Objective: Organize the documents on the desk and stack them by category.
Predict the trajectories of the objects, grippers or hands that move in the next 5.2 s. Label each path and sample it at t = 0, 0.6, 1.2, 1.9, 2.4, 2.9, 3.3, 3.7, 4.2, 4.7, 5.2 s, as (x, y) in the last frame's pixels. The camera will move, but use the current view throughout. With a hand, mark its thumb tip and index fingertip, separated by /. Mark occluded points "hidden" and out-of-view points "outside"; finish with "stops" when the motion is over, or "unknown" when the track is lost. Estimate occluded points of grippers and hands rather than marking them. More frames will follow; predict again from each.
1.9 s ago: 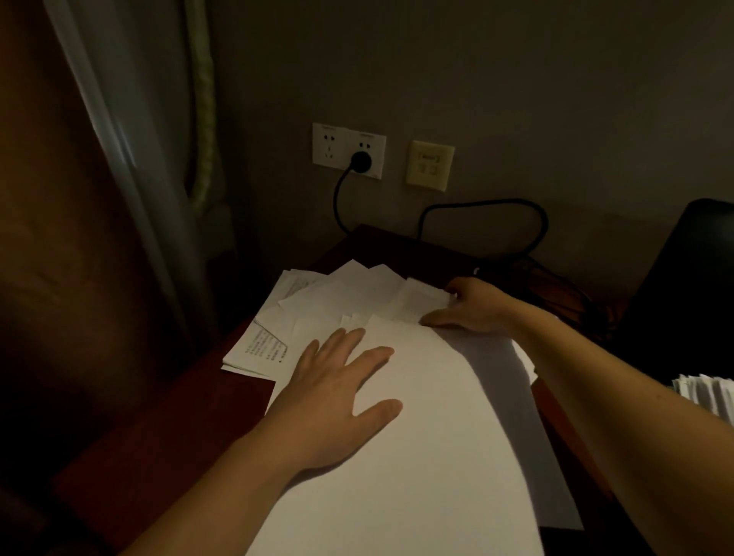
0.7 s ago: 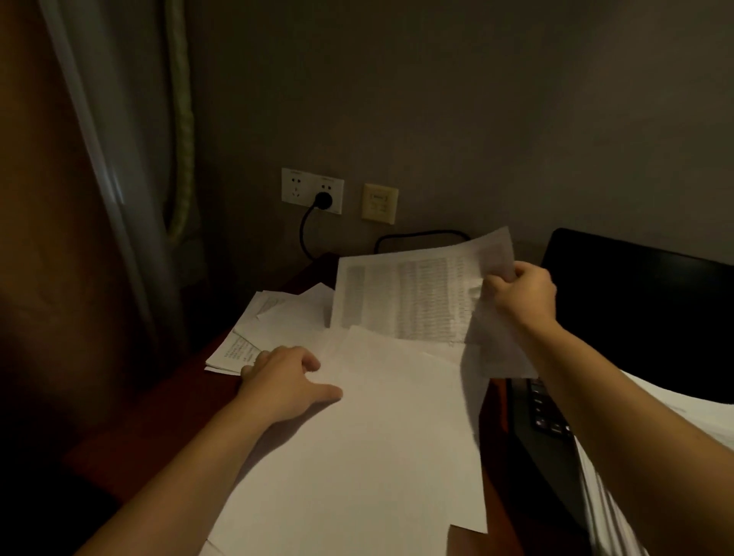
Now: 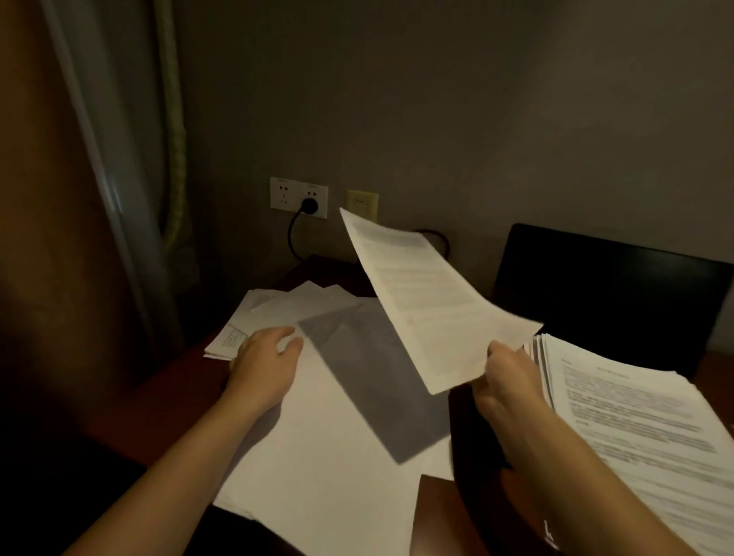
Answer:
sheets with dense printed tables: (430, 304) (370, 439) (363, 431) (402, 284) (396, 309) (421, 320) (584, 408) (721, 480) (726, 483) (591, 394) (591, 394)
sheets with red stamp: (350, 315) (350, 315) (350, 315) (350, 315) (350, 315) (350, 315) (350, 315) (350, 315) (350, 315) (350, 315) (350, 437)
left hand: (297, 334)/(290, 324) (346, 437)/(348, 394) (320, 397)/(312, 364) (344, 333)/(342, 299) (357, 339)/(347, 308) (378, 354)/(375, 336) (487, 360)/(468, 318) (591, 411)/(598, 395) (603, 418)/(581, 387) (359, 360)/(341, 329) (310, 373)/(276, 334)
right hand: (482, 348)/(485, 329) (460, 447)/(449, 432) (421, 446)/(419, 434) (450, 342)/(476, 297) (434, 358)/(440, 329) (450, 363)/(447, 346) (610, 401)/(603, 380) (723, 459)/outside (698, 448)/(698, 442) (476, 384)/(474, 377) (418, 353)/(450, 339)

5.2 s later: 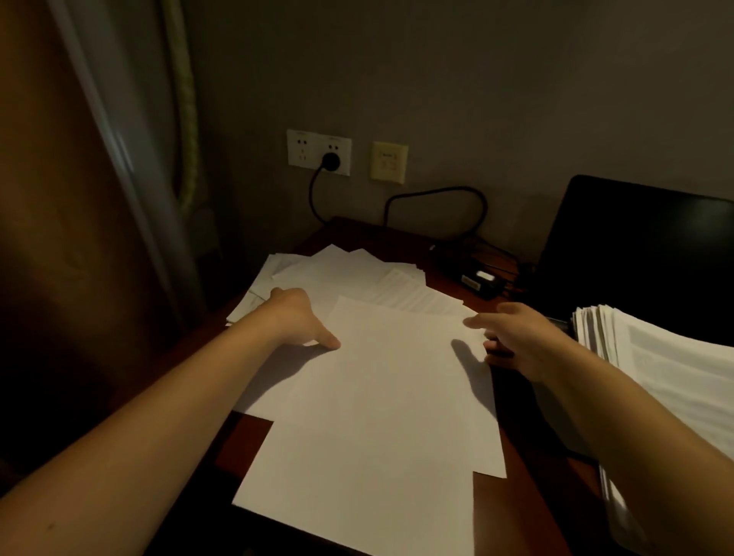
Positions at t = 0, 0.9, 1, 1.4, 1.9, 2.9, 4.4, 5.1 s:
sheets with red stamp: (378, 407) (378, 380) (380, 381) (383, 370) (408, 316) (416, 311) (395, 319) (414, 333)
left hand: (338, 344)/(300, 302) (367, 312)/(337, 290) (369, 317)/(341, 296) (358, 309)/(328, 239) (360, 267)/(335, 255) (330, 309)/(318, 290) (347, 303)/(343, 287) (311, 257)/(329, 257)
right hand: (457, 324)/(491, 309) (444, 344)/(472, 308) (442, 344)/(471, 311) (441, 338)/(457, 313) (482, 286)/(489, 274) (666, 165)/(655, 175) (489, 284)/(477, 310) (461, 316)/(455, 314)

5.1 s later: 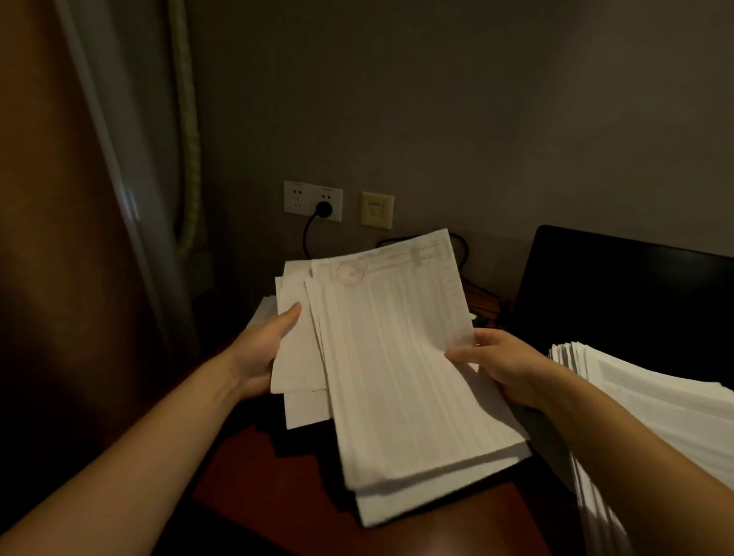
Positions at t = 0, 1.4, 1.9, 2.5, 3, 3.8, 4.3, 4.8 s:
sheets with red stamp: (396, 373) (407, 271) (406, 284) (463, 344) (631, 429) (692, 484) (677, 434) (677, 434)
left hand: (304, 301)/(321, 301) (351, 284)/(344, 272) (367, 283)/(346, 269) (424, 327)/(419, 318) (586, 406)/(553, 343) (632, 442)/(617, 419) (515, 402)/(504, 374) (371, 370)/(355, 355)
right hand: (443, 355)/(438, 353) (473, 250)/(461, 255) (434, 295)/(444, 277) (493, 345)/(495, 323) (731, 442)/(730, 393) outside (588, 417)/(581, 403) (432, 389)/(431, 362)

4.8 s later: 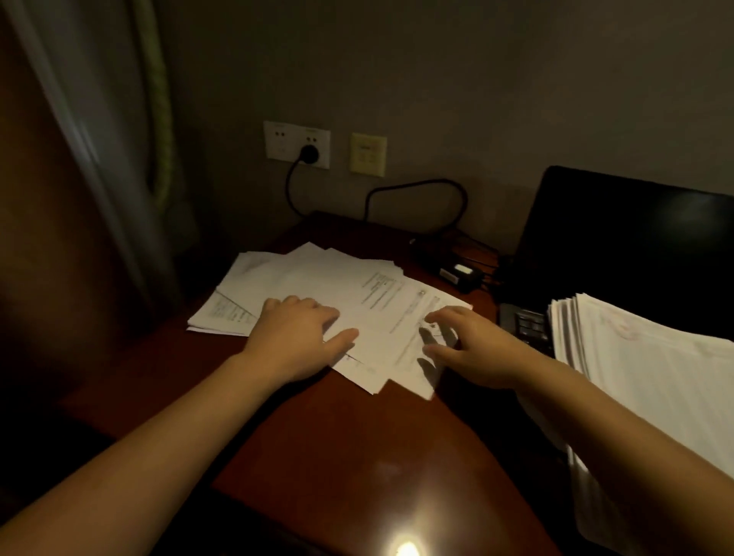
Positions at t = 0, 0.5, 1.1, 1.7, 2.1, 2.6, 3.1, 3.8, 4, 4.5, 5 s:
sheets with black star seal: (356, 310) (333, 316) (300, 362) (319, 385) (372, 296) (402, 273) (414, 243) (440, 213) (482, 245) (727, 417) outside
left hand: (355, 326)/(339, 310) (317, 306)/(315, 285) (335, 327)/(333, 290) (336, 319)/(332, 323) (328, 260)/(330, 257) (330, 245)/(330, 243) (359, 232)/(341, 205) (391, 250)/(386, 228) (416, 258)/(414, 233) (549, 336)/(571, 321) (605, 388)/(620, 385)
right hand: (420, 345)/(420, 318) (391, 347)/(398, 319) (386, 372)/(368, 335) (408, 364)/(417, 302) (424, 301)/(437, 292) (459, 284)/(461, 281) (459, 278)/(471, 263) (456, 268)/(463, 242) (501, 266)/(506, 238) (682, 373)/(670, 352) outside

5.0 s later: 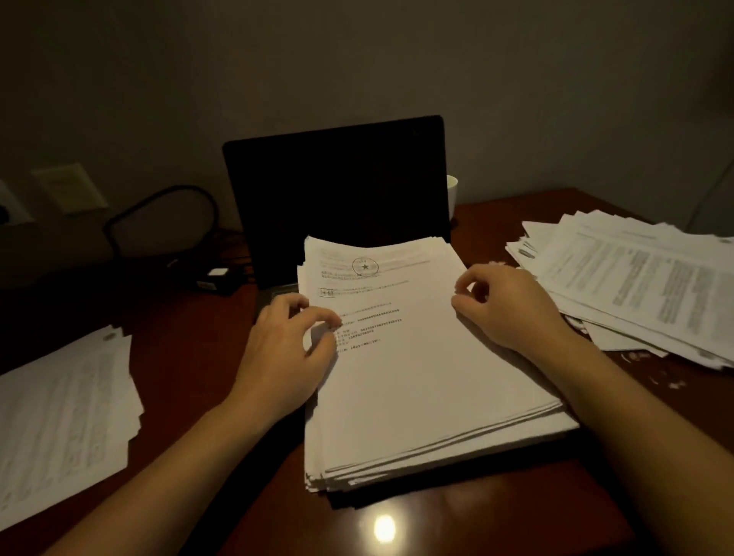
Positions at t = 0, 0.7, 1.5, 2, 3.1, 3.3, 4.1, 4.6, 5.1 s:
sheets with black star seal: (407, 350) (399, 354) (284, 356) stops
text sheets with QR codes: (63, 418) (63, 418) (94, 418) (222, 426) (210, 390) (211, 376) (242, 345) (246, 362) (216, 401)
left hand: (329, 332)/(340, 322) (348, 348)/(343, 321) outside outside/(26, 437) outside outside outside outside outside
right hand: (452, 294)/(454, 281) (425, 311)/(425, 288) (24, 419)/(22, 388) (104, 410)/(136, 382) (154, 357)/(148, 349) (160, 349)/(160, 352) (215, 337)/(231, 326) (218, 348)/(219, 332) (175, 377)/(164, 362)

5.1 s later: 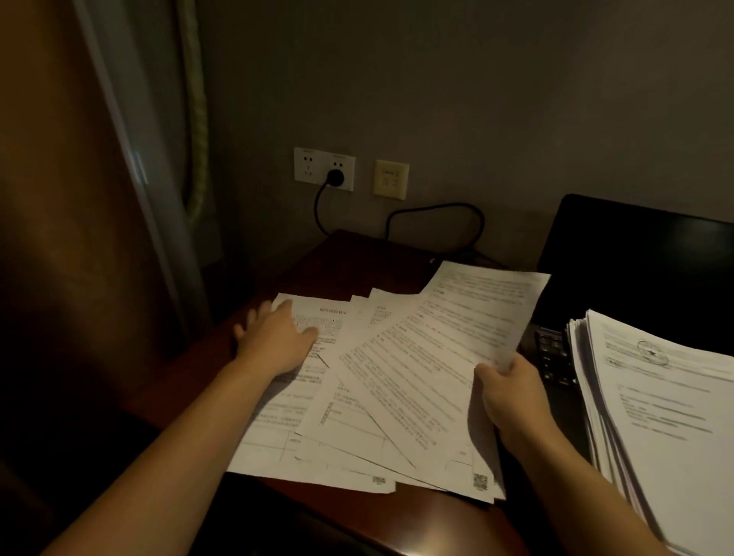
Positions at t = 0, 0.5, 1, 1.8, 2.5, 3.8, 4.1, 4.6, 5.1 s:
text sheets with QR codes: (407, 384) (383, 393) (386, 385) (426, 229) (443, 258) outside outside outside outside
thick stack of documents: (657, 430) (657, 430) (657, 430) (657, 430) (657, 430) outside outside outside outside
left hand: (312, 324)/(291, 297) (316, 313)/(295, 302) (335, 324)/(336, 315) (382, 187)/(375, 187) (400, 296)/(398, 277) (704, 466)/(652, 414) (698, 466)/(649, 415) (690, 461)/(643, 411) (700, 466)/(648, 414)
right hand: (480, 366)/(477, 350) (455, 378)/(449, 359) (449, 369)/(445, 342) (470, 254)/(471, 240) (458, 314)/(457, 293) outside outside outside outside

